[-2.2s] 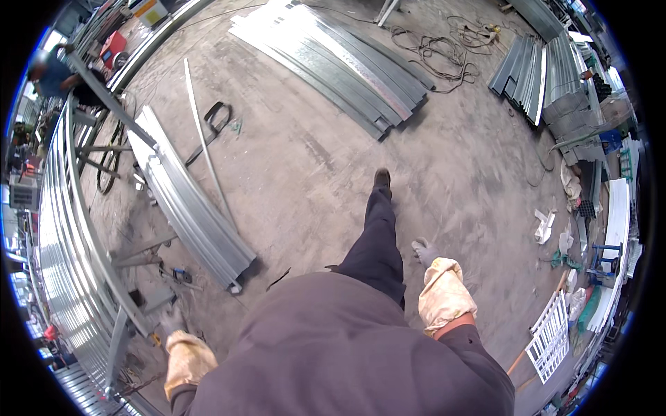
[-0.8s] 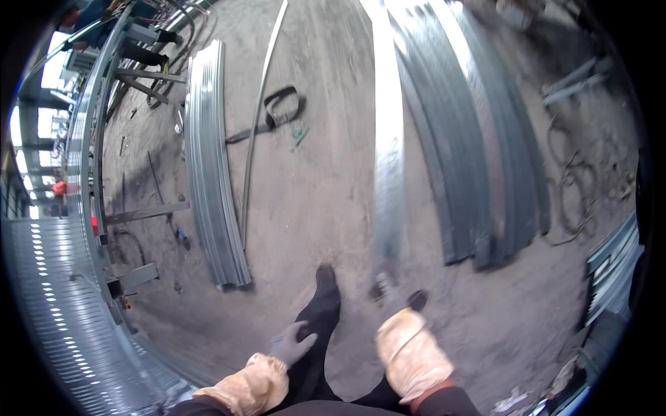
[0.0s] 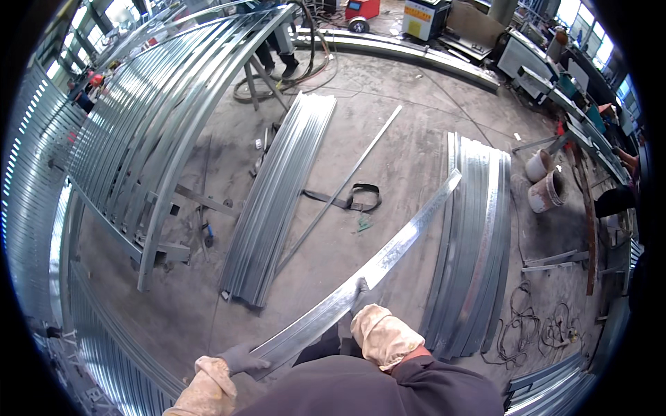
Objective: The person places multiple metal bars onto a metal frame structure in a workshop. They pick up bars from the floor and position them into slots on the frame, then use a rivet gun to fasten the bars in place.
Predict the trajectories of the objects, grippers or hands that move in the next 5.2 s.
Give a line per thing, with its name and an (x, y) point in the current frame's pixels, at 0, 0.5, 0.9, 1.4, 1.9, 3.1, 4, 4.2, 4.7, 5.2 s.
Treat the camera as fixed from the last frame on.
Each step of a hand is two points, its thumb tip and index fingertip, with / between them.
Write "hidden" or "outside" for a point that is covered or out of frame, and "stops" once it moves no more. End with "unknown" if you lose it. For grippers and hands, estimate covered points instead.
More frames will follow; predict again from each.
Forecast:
long flat galvanized metal bar: (373, 272) (313, 260) (267, 280) (200, 306) (167, 301) (74, 224) (59, 192) (60, 190) (59, 179) (70, 150)
left hand: (271, 367)/(269, 353) (262, 396)/(259, 387) (225, 394)/(228, 386) (167, 377)/(173, 370) (137, 362)/(138, 350) (81, 323)/(74, 319) (59, 267)/(56, 266) (58, 267)/(55, 264) (54, 240)/(52, 235) (52, 219)/(54, 213)
right hand: (361, 278)/(355, 279) (303, 283)/(315, 290) (264, 289)/(277, 298) (214, 294)/(212, 300) (207, 301)/(195, 293) (66, 242)/(70, 239) (57, 199)/(58, 199) (56, 199)/(57, 199) (57, 185)/(59, 185) (66, 160)/(67, 161)

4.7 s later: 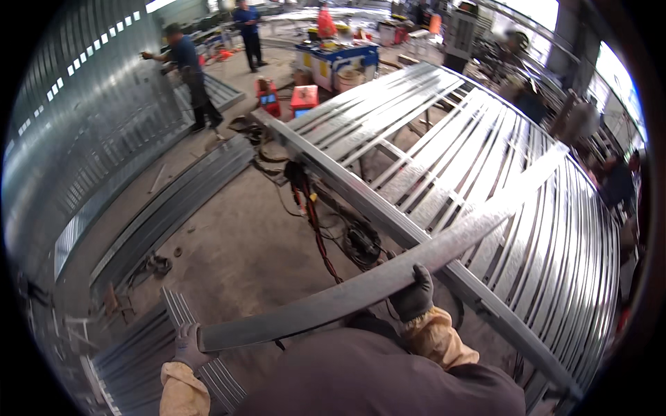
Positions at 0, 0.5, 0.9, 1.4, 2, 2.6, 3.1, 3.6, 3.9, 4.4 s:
long flat galvanized metal bar: (435, 253) (433, 161) (415, 124) (407, 110) (426, 119) (428, 118) (426, 120) (418, 139) (414, 144) (416, 144)
left hand: (218, 356)/(199, 325) (227, 290)/(227, 257) (273, 225)/(267, 204) (314, 185)/(311, 187) (361, 174)/(356, 178) (373, 177)/(366, 181) (373, 184)/(362, 184) (355, 173)/(355, 158) (339, 166)/(341, 153) (337, 161)/(343, 154)
right hand: (420, 266)/(403, 258) (412, 177)/(394, 171) (384, 148)/(374, 146) (397, 134)/(391, 136) (422, 134)/(421, 139) (427, 136)/(426, 140) (411, 149)/(416, 149) (410, 144)/(421, 151) stops

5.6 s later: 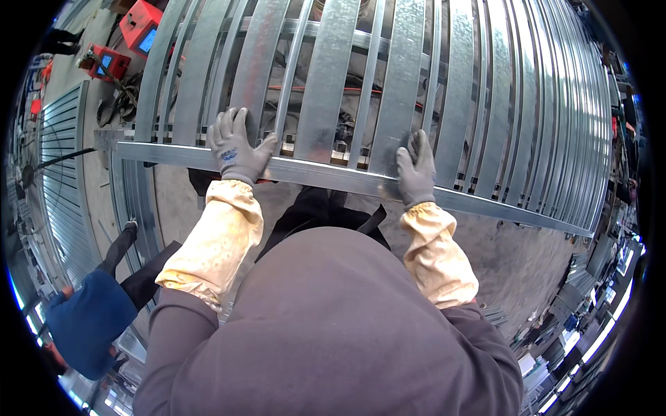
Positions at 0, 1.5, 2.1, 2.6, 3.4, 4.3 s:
left hand: (272, 137)/(243, 110) (264, 133)/(243, 107) (270, 131)/(250, 107) (200, 123)/(183, 110) (168, 129)/(159, 111) (191, 125)/(186, 102)
right hand: (403, 148)/(421, 130) (414, 146)/(430, 134) (458, 163)/(476, 159) (462, 164)/(481, 161) (467, 170)/(481, 165) (446, 164)/(465, 161)

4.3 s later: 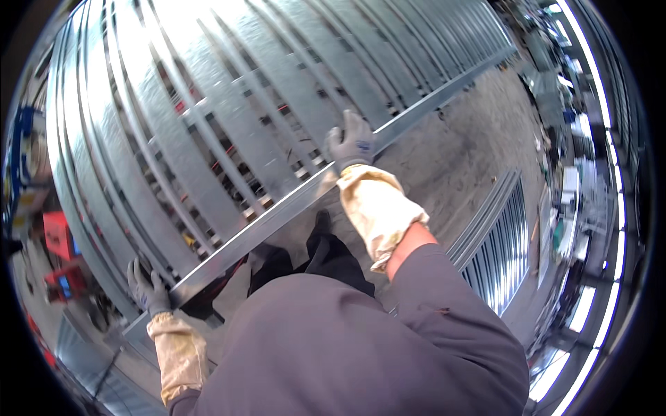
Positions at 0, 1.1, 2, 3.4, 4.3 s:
left hand: (152, 277)/(135, 264) (385, 145)/(384, 110) (412, 128)/(406, 93) (425, 71)/(424, 63) (420, 79)/(417, 78)
right hand: (337, 133)/(348, 115) (448, 102)/(435, 112) (462, 101)/(445, 94) (455, 78)/(460, 82) (458, 84)/(465, 85)

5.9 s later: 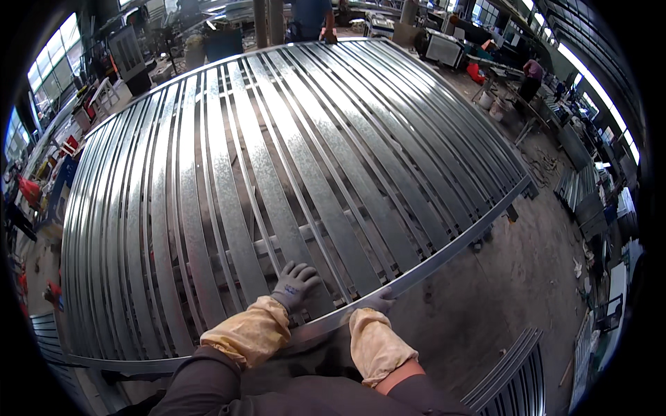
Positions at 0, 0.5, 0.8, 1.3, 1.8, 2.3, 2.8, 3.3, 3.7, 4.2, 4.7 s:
left hand: (314, 294)/(317, 279) (275, 310)/(276, 295) (273, 351)/(268, 335) (260, 337)/(259, 328) (261, 336)/(259, 327) (262, 336)/(260, 328) (259, 334)/(257, 327) (262, 332)/(259, 324) (268, 330)/(263, 323) (273, 333)/(263, 324) (271, 343)/(263, 329)
right hand: (361, 300)/(378, 297) (368, 297)/(386, 294) (368, 298)/(385, 294) (365, 291)/(381, 286) (370, 294)/(384, 284) (301, 312)/(306, 304) (298, 313)/(304, 306) (292, 308)/(300, 305) (298, 301)/(301, 297) (297, 303)/(298, 299) (300, 327)/(294, 324)

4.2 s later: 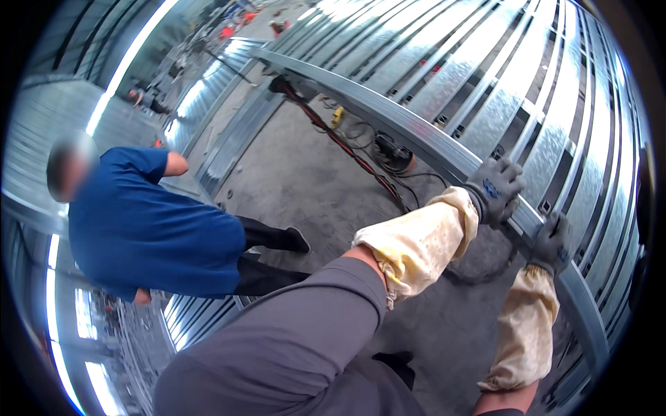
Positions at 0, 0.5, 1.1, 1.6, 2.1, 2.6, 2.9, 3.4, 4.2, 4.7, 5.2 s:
left hand: (515, 203)/(523, 185) (499, 208)/(517, 189) (488, 206)/(498, 189) (512, 202)/(500, 172) unknown
right hand: (555, 215)/(556, 215) (527, 235)/(528, 226) (607, 299)/(615, 288) (621, 246)/(629, 229) (620, 248)/(628, 232) (628, 244)/(634, 229) (629, 237)/(635, 226) (629, 234)/(633, 223) (523, 156)/(521, 141) (326, 99)/(325, 96) (260, 122)/(264, 121)

